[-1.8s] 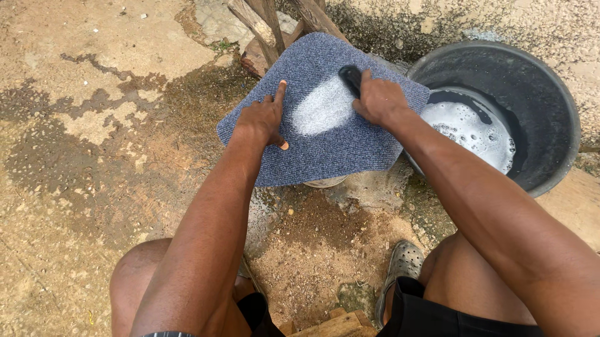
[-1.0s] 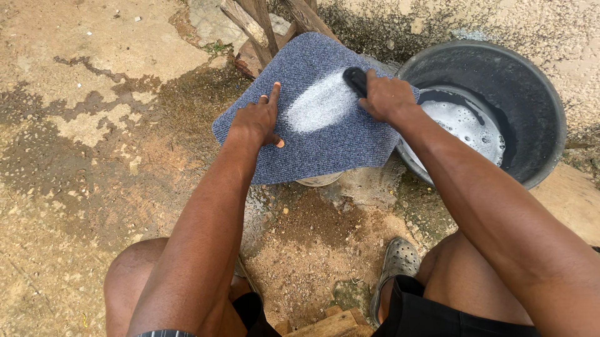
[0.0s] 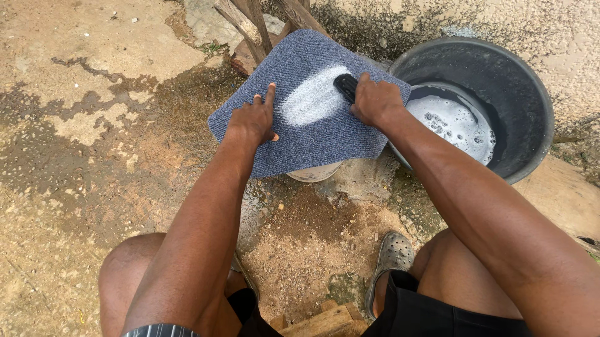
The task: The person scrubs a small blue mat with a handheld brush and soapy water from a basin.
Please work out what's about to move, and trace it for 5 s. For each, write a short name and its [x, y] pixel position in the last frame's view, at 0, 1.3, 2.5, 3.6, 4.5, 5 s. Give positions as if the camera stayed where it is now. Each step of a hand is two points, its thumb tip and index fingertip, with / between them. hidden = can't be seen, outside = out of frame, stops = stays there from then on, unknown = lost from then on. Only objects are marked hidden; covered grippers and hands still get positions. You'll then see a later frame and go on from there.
black scrub brush: [349, 89] [341, 77] [293, 110] [326, 104] [287, 86] [299, 97]
left hand: [277, 142]/[271, 85] [284, 154]/[273, 77] [278, 146]/[261, 74] [274, 147]/[264, 75] [275, 157]/[273, 79] [275, 153]/[267, 77]
right hand: [352, 108]/[368, 87] [341, 98]/[358, 82] [303, 129]/[309, 113] [337, 117]/[333, 101] [295, 102]/[294, 76] [310, 114]/[308, 90]

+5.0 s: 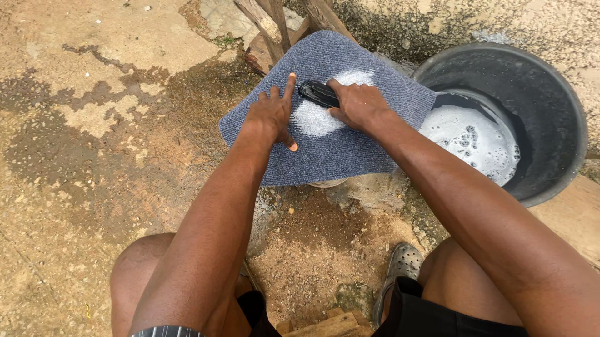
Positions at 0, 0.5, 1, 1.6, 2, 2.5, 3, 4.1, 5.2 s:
black scrub brush: [322, 95] [349, 111] [342, 114] [318, 104] [305, 96] [317, 109] [352, 117] [356, 91] [363, 71]
right hand: [332, 114]/[331, 89] [360, 126]/[353, 104] [356, 129]/[345, 104] [330, 122]/[322, 97] [309, 114]/[306, 82] [326, 128]/[318, 99] [364, 134]/[350, 109] [362, 110]/[364, 87] [356, 93]/[376, 76]

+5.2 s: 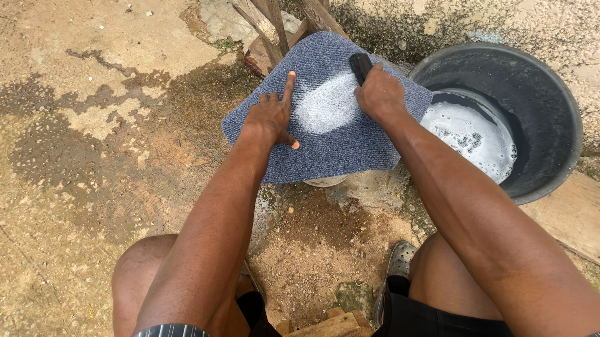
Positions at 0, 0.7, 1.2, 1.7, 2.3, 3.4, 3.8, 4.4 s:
black scrub brush: [363, 70] [340, 88] [358, 94] [342, 106] [337, 104] [316, 117] [377, 73] [304, 120]
right hand: [356, 92]/[375, 75] [348, 109]/[357, 94] [360, 117]/[376, 101] [352, 126]/[364, 108] [343, 124]/[354, 108] [324, 136]/[337, 119] [374, 94]/[394, 75] [313, 142]/[313, 116]

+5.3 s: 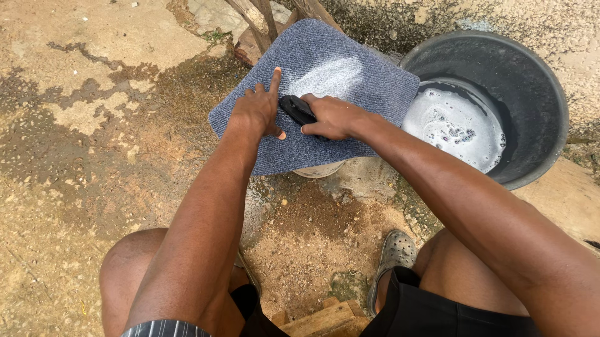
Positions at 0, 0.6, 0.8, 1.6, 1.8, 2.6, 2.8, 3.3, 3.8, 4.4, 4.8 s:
black scrub brush: [301, 112] [353, 68] [324, 82] [351, 67] [324, 90] [342, 73] [307, 95] [318, 95] [339, 83] [335, 78] [316, 83]
right hand: [307, 132]/[307, 102] [346, 89]/[370, 64] [330, 107]/[340, 84] [344, 89]/[365, 68] [326, 112]/[338, 89] [343, 96]/[358, 76] [313, 119]/[321, 97] [328, 116]/[336, 97] [342, 108]/[357, 89] [343, 100]/[354, 81] [324, 106]/[336, 84]

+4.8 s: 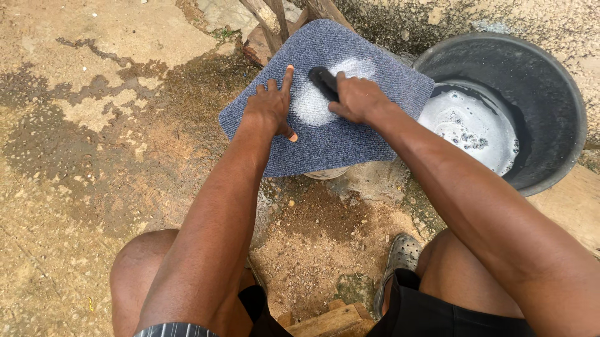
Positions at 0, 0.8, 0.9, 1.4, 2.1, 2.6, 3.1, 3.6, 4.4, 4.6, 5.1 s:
black scrub brush: [325, 83] [359, 96] [354, 99] [349, 100] [348, 102] [343, 103] [332, 101] [317, 100] [318, 102] [320, 103] [339, 109]
right hand: [333, 107]/[346, 85] [382, 101]/[375, 82] [376, 108]/[369, 86] [370, 106]/[361, 86] [368, 109]/[363, 91] [362, 116]/[365, 100] [349, 116]/[353, 95] [333, 118]/[336, 93] [325, 119]/[307, 87] [330, 120]/[311, 91] [349, 128]/[330, 95]

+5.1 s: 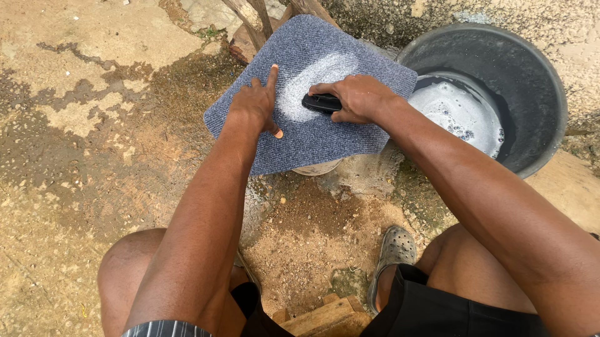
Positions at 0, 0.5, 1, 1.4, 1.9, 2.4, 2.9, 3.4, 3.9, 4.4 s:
black scrub brush: [324, 104] [360, 75] [318, 101] [338, 73] [321, 83] [333, 71] [315, 83] [317, 79] [321, 81] [323, 78]
right hand: [335, 122]/[315, 91] [366, 94]/[352, 59] [330, 118]/[333, 101] [348, 93]/[360, 69] [334, 101]/[342, 87] [338, 91]/[351, 71] [329, 103]/[335, 88] [325, 100]/[334, 83] [329, 104]/[340, 90] [334, 97]/[340, 82]

